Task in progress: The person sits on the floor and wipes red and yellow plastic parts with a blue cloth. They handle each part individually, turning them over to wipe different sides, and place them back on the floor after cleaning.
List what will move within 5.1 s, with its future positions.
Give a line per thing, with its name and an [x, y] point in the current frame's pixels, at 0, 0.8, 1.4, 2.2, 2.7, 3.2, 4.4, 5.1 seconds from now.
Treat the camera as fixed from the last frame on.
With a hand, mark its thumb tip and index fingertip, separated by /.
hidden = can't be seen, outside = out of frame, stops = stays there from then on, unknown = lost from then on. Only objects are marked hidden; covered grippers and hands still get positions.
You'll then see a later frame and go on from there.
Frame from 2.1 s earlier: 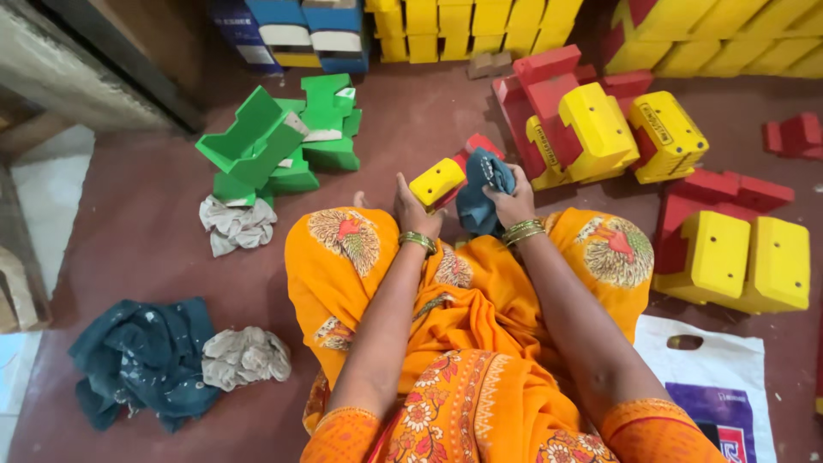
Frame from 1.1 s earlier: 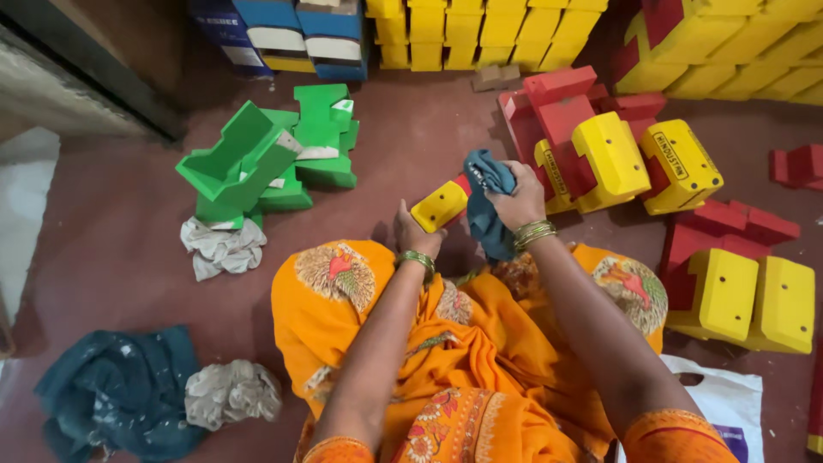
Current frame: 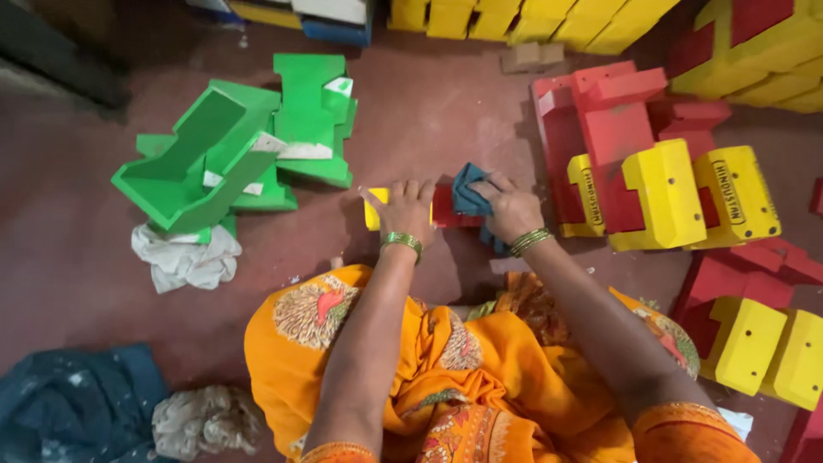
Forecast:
small blue wiping cloth: [473, 195] [517, 254] [518, 260] [523, 193] [531, 226] [514, 260] [474, 194] [468, 190]
left hand: [428, 222]/[428, 180] [429, 213]/[427, 173] [428, 218]/[427, 175] [428, 211]/[431, 174] [436, 213]/[433, 171] [434, 215]/[434, 171] [424, 195]/[437, 151] [427, 194]/[440, 149]
right hand: [492, 211]/[473, 187] [519, 230]/[491, 220] [518, 247]/[495, 234] [537, 197]/[516, 165] [539, 214]/[516, 193] [514, 241]/[486, 235] [462, 255]/[435, 236] [453, 206]/[456, 183]

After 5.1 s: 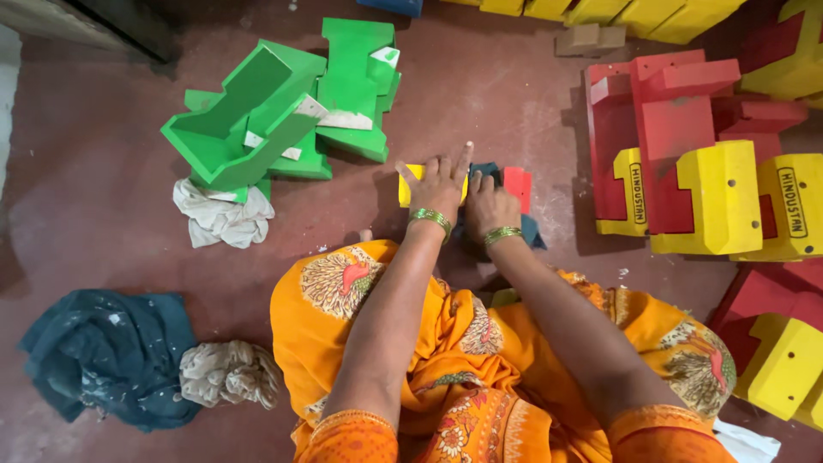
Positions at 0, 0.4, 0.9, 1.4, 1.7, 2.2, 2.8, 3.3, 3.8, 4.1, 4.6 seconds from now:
small red and yellow toy truck body: [463, 188] [468, 186] [478, 187] [501, 183] [501, 183] [498, 197] [502, 196] [492, 193] [492, 192] [504, 193] [523, 192]
small blue wiping cloth: [491, 186] [479, 197] [521, 261] [490, 205] [480, 219] [482, 242] [573, 239] [558, 189] [556, 203] [584, 217] [622, 200]
left hand: [449, 187]/[467, 142] [448, 191]/[466, 141] [464, 210]/[472, 139] [466, 140]/[445, 113] [468, 146]/[450, 120] [478, 195]/[468, 163] [461, 218]/[466, 175] [456, 212]/[473, 182] [469, 222]/[435, 151] [480, 218]/[465, 154] [502, 226]/[493, 138]
right hand: [474, 201]/[480, 179] [478, 210]/[483, 202] [527, 240]/[523, 239] [466, 248]/[440, 226] [461, 274]/[447, 257] [464, 273]/[452, 269] [589, 237]/[577, 214] [551, 217]/[536, 194] [562, 230]/[540, 212] [607, 211]/[590, 196] [630, 213]/[635, 158]

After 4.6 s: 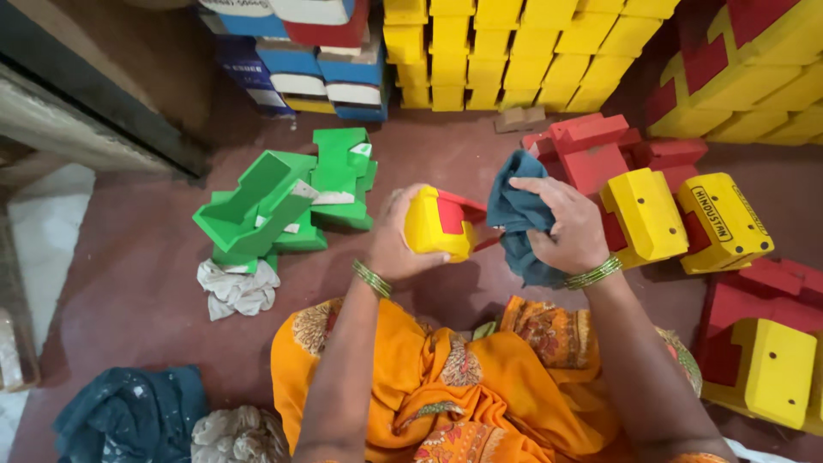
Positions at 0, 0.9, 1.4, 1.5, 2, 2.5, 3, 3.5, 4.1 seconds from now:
small red and yellow toy truck body: [450, 223] [451, 221] [444, 232] [443, 235] [443, 244] [426, 224] [433, 226] [436, 222] [440, 228]
small blue wiping cloth: [522, 216] [525, 182] [456, 209] [462, 200] [457, 207] [453, 220] [456, 217] [464, 214] [559, 254]
left hand: [446, 256]/[423, 188] [451, 254]/[437, 188] [461, 259]/[449, 202] [457, 255]/[440, 197] [453, 265]/[447, 205] [442, 253]/[424, 188] [445, 253]/[429, 188] [444, 252]/[430, 192] [431, 263]/[425, 197]
right hand: [535, 227]/[518, 183] [530, 195]/[588, 135] [454, 242]/[468, 222] [494, 225]/[482, 202] [463, 228]/[462, 192] [465, 234]/[459, 210] [474, 231]/[465, 203] [476, 236]/[471, 205] [503, 246]/[503, 228]

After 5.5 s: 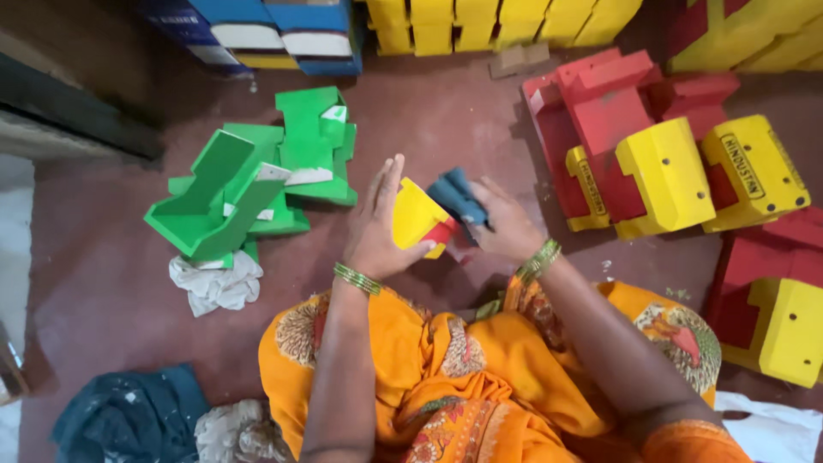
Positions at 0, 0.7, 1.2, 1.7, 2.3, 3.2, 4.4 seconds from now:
small red and yellow toy truck body: [423, 221] [441, 241] [447, 258] [489, 239] [455, 263] [441, 233] [441, 209]
small blue wiping cloth: [458, 199] [470, 224] [485, 303] [468, 302] [512, 237] [510, 225] [504, 192]
left hand: [430, 243]/[395, 158] [447, 270]/[434, 180] [491, 280]/[457, 225] [492, 286]/[462, 236] [444, 289]/[438, 224] [437, 262]/[402, 202] [435, 242]/[408, 185]
right hand: [472, 225]/[461, 188] [476, 241]/[477, 212] [506, 321]/[487, 297] [495, 319]/[461, 292] [513, 258]/[527, 209] [508, 239]/[520, 200] [517, 218]/[524, 180]

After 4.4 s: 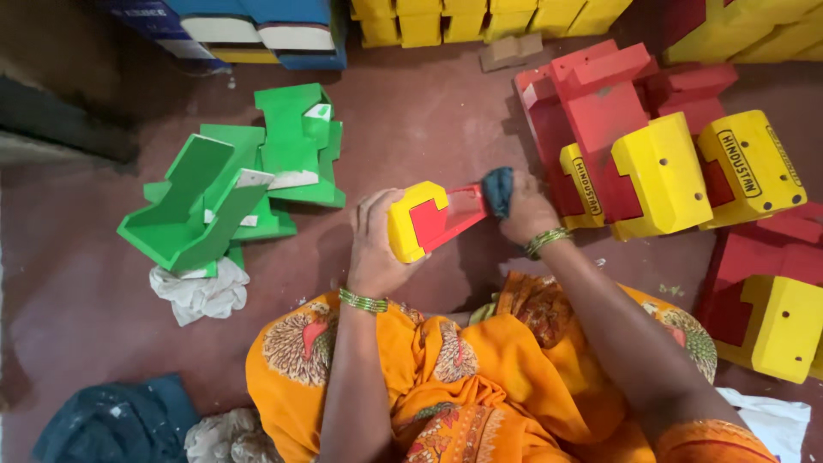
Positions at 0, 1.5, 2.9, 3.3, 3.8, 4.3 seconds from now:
small red and yellow toy truck body: [435, 217] [439, 232] [443, 227] [447, 237] [451, 237] [456, 239]
small blue wiping cloth: [498, 192] [495, 233] [510, 189] [495, 238] [467, 197] [472, 198]
left hand: [428, 250]/[399, 194] [432, 257]/[417, 207] [401, 253]/[424, 205] [442, 273]/[456, 215] [443, 268]/[457, 225] [446, 264]/[462, 227]
right hand: [511, 218]/[518, 179] [507, 236]/[499, 221] [511, 200]/[525, 178] [474, 229]/[473, 214] [477, 211]/[474, 194] [480, 210]/[476, 189]

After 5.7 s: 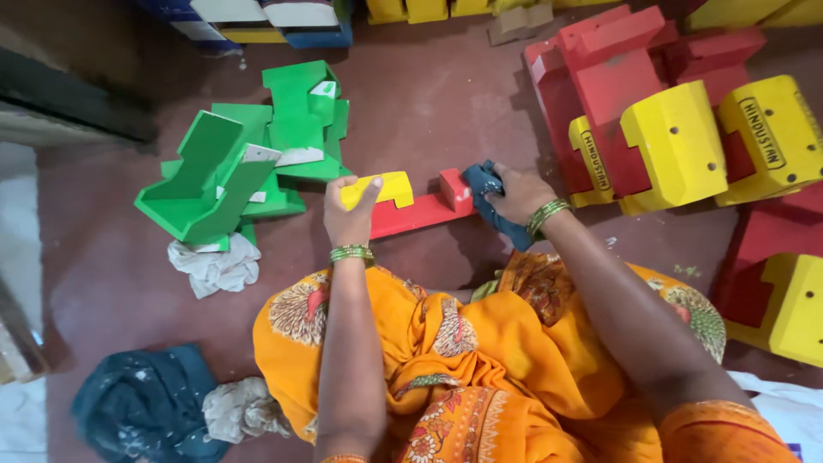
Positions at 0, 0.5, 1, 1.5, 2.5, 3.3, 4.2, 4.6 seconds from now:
small red and yellow toy truck body: [404, 205] [406, 218] [417, 220] [404, 214] [409, 212] [424, 216] [413, 216] [421, 224]
small blue wiping cloth: [491, 198] [485, 205] [474, 172] [446, 201] [433, 223] [464, 198] [434, 228] [461, 203]
left hand: [378, 183]/[354, 181] [373, 186]/[357, 191] [384, 186]/[368, 192] [388, 183]/[370, 187] [394, 180]/[375, 184] [404, 186]/[384, 186] stops
right hand: [487, 197]/[493, 165] [486, 200]/[486, 182] [485, 184]/[480, 172] [448, 228]/[434, 220] [450, 238]/[446, 219] [453, 207]/[433, 160] [445, 238]/[438, 170] [449, 220]/[436, 165]

